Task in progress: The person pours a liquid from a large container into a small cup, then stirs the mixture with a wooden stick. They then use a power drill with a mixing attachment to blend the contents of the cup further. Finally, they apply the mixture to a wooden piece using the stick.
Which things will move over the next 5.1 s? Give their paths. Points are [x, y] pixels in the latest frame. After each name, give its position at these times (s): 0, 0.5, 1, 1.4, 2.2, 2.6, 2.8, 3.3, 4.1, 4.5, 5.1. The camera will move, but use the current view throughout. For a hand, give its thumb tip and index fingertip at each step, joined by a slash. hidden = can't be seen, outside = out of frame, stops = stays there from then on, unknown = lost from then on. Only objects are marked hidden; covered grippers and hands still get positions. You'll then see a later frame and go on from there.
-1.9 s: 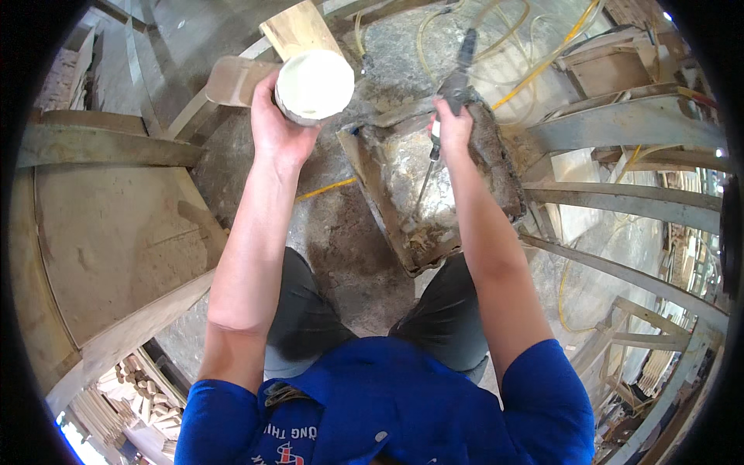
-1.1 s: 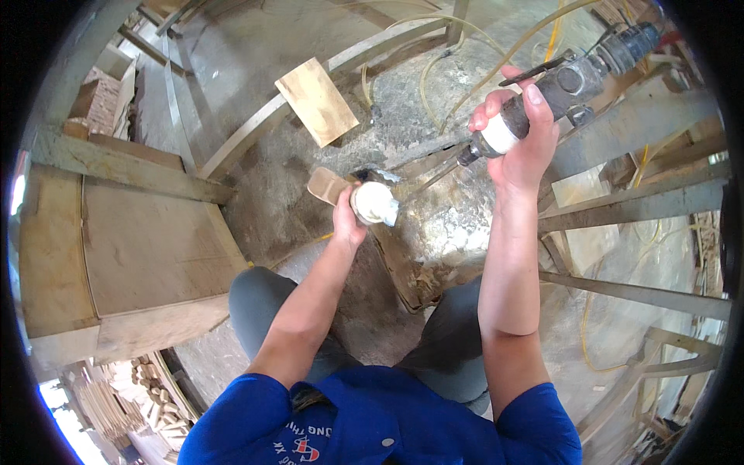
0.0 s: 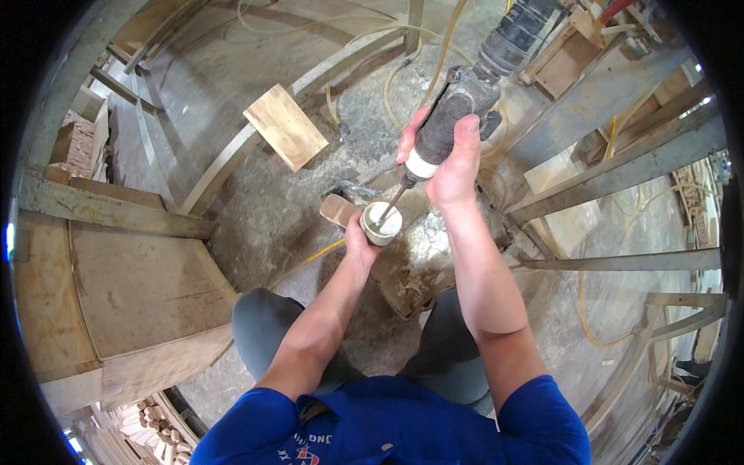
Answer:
small cup of white paste: [380, 223] [388, 229] [379, 220] [362, 213] [363, 217] [365, 214] [368, 215] [365, 216] [359, 230] stops
flat wooden stick: [339, 210] [350, 213] [339, 206] [322, 198] [326, 192] [329, 189] [332, 191] [327, 189] [335, 202] [345, 203] [346, 207]
pneumatic drill with mixing shaft: [455, 112] [454, 99] [466, 105] [471, 97] [485, 103] [491, 105] [494, 109] [510, 107] [491, 107] stops
left hand: [361, 209]/[376, 203] [371, 215]/[389, 209] [361, 205]/[380, 200] [347, 199]/[368, 193] [353, 197]/[372, 194] [349, 196]/[369, 193] [354, 195]/[373, 193] [349, 196]/[364, 194] [346, 213]/[369, 211] [353, 216]/[374, 213] [349, 220]/[369, 217]
right hand: [482, 118]/[413, 125] [478, 109]/[418, 105] [473, 120]/[425, 122] [492, 106]/[429, 98] [505, 113]/[443, 115] [513, 115]/[447, 119] [522, 119]/[456, 117] [549, 115]/[466, 112] [531, 99]/[455, 105] stops

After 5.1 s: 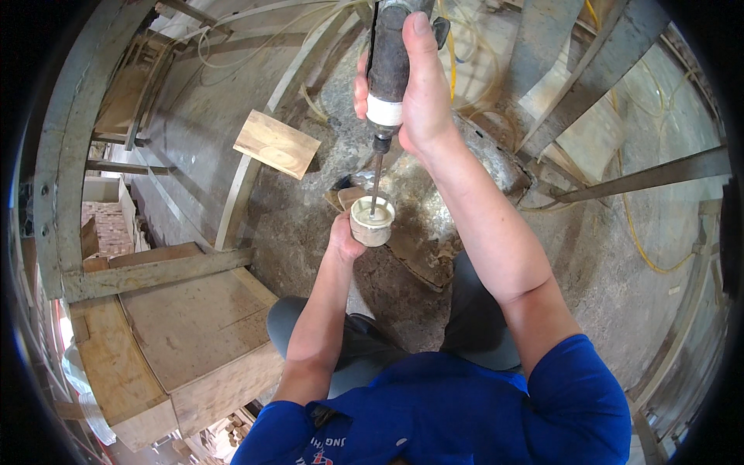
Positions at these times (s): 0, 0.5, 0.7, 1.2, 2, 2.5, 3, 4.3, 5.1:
small cup of white paste: [372, 220] [365, 217] [355, 211] [355, 210] [365, 217] [367, 220] [367, 221] [361, 217] [359, 216]
flat wooden stick: [351, 198] [335, 198] [316, 196] [318, 193] [339, 192] [346, 196] [349, 194] [336, 193] [333, 193]
left hand: [357, 209]/[377, 200] [344, 206]/[359, 195] [331, 203]/[344, 192] [333, 201]/[349, 189] [344, 200]/[361, 193] [350, 204]/[369, 198] [350, 207]/[368, 199] [340, 202]/[358, 195] [337, 200]/[355, 193]
right hand: [427, 19]/[365, 71] [411, 27]/[355, 75] [420, 34]/[354, 76] [425, 33]/[363, 68] [419, 20]/[367, 61] [422, 19]/[372, 62] [425, 18]/[378, 63] [427, 17]/[369, 63] [435, 17]/[376, 59]

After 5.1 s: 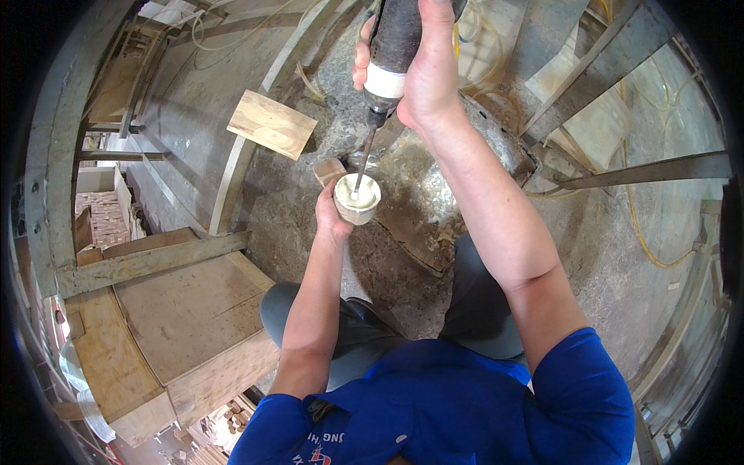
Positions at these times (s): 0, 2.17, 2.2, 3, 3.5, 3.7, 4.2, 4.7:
small cup of white paste: [357, 198] [355, 197] [356, 197] [353, 194] [360, 199] [358, 199] [333, 189] [333, 188]
flat wooden stick: [329, 173] [324, 171] [324, 171] [318, 172] [330, 169] [329, 169] [298, 181] [288, 170]
left hand: [334, 181]/[352, 173] [324, 179]/[344, 171] [324, 179]/[344, 171] [322, 180]/[338, 173] [332, 176]/[348, 174] [331, 176]/[347, 173] [304, 183]/[318, 169] [292, 176]/[292, 165]
right hand: outside/[377, 28] outside/[379, 26] outside/[378, 27] outside/[375, 29] outside/[369, 34] outside/[376, 32] [448, 6]/[367, 32] outside/[375, 24]

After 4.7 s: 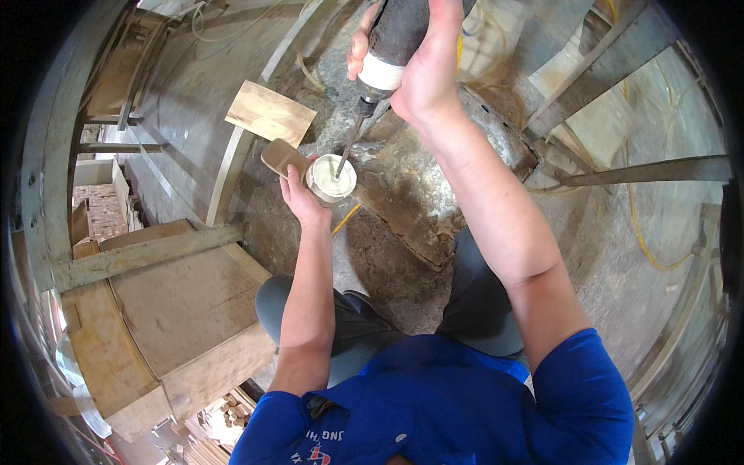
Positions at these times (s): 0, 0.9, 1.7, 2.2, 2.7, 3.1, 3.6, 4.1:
small cup of white paste: [331, 179] [344, 187] [340, 181] [352, 201] [326, 192] [334, 186] [366, 188] [371, 184]
flat wooden stick: [286, 160] [323, 169] [294, 154] [327, 149] [305, 156] [291, 178] [332, 156] [334, 157]
pneumatic drill with mixing shaft: [398, 31] [402, 37] [387, 44] [413, 38] [420, 36] [372, 56] [393, 48] [402, 27]
left hand: [289, 167]/[290, 156] [325, 177]/[343, 163] [302, 161]/[301, 150] [319, 161]/[338, 153] [302, 173]/[325, 158] [299, 181]/[308, 169] [334, 166]/[361, 163] [335, 163]/[358, 158]
right hand: outside/[377, 11] outside/[386, 13] outside/[365, 17] outside outside outside/[351, 20] outside outside/[361, 30]

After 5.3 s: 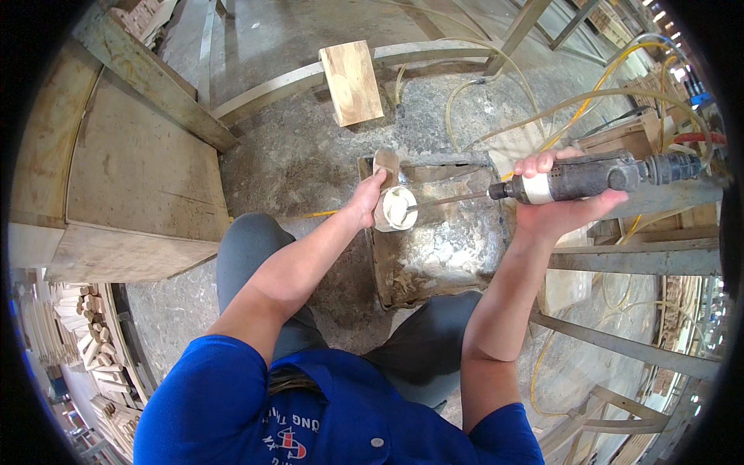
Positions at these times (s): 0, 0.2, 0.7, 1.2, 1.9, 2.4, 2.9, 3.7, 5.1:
small cup of white paste: [395, 209] [395, 210] [396, 206] [397, 203] [397, 200] [394, 199] [380, 197] [361, 172] [381, 194]
flat wooden stick: [386, 166] [387, 169] [386, 166] [385, 160] [381, 159] [379, 156] [369, 156] [333, 143] [379, 146]
pneumatic drill with mixing shaft: [578, 180] [579, 180] [578, 179] [578, 179] [578, 180] [575, 177] [569, 172] [563, 162] [583, 176]
left hand: [387, 171]/[400, 178] [387, 173]/[401, 180] [383, 168]/[399, 177] [382, 164]/[395, 169] [378, 161]/[390, 167] [377, 160]/[390, 167] [368, 161]/[380, 169] [336, 146]/[352, 147] [371, 151]/[394, 169]
right hand: [628, 208]/[564, 157] [629, 207]/[564, 157] [629, 211]/[564, 156] [627, 216]/[564, 156] [625, 215]/[564, 156] [622, 217]/[558, 157] [605, 206]/[547, 152] [579, 189]/[520, 137] [614, 200]/[562, 154]

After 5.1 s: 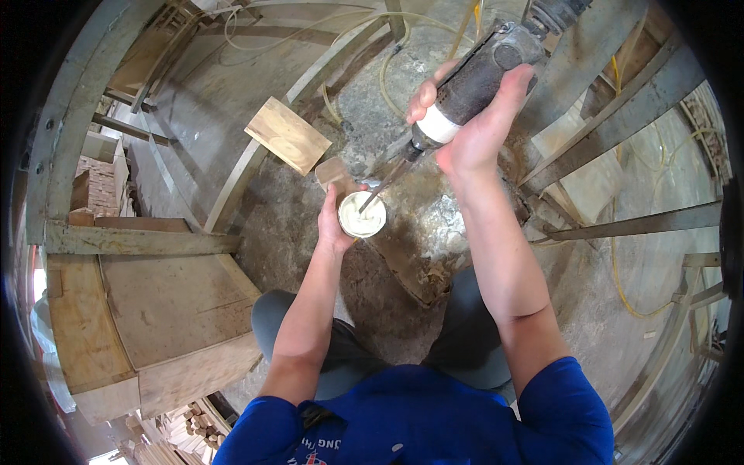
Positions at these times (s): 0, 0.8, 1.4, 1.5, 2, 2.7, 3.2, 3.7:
small cup of white paste: [362, 214] [360, 206] [364, 212] [365, 212] [371, 219] [368, 218] [366, 217] [380, 219]
flat wooden stick: [334, 177] [319, 178] [329, 179] [329, 180] [345, 184] [343, 187] [340, 186] [351, 191]
pneumatic drill with mixing shaft: [479, 79] [463, 85] [465, 81] [466, 82] [462, 86] [459, 88] [458, 88] [465, 77]
left hand: [329, 186]/[360, 185] [320, 185]/[332, 180] [327, 185]/[341, 180] [328, 186]/[342, 181] [342, 189]/[359, 191] [342, 193]/[360, 195] [337, 192]/[354, 194] [349, 196]/[370, 195]
right hand: [536, 75]/[442, 78] [519, 78]/[431, 86] [524, 71]/[433, 79] [526, 73]/[433, 79] [521, 74]/[428, 84] [522, 76]/[426, 85] [522, 80]/[425, 84] [510, 71]/[415, 66]

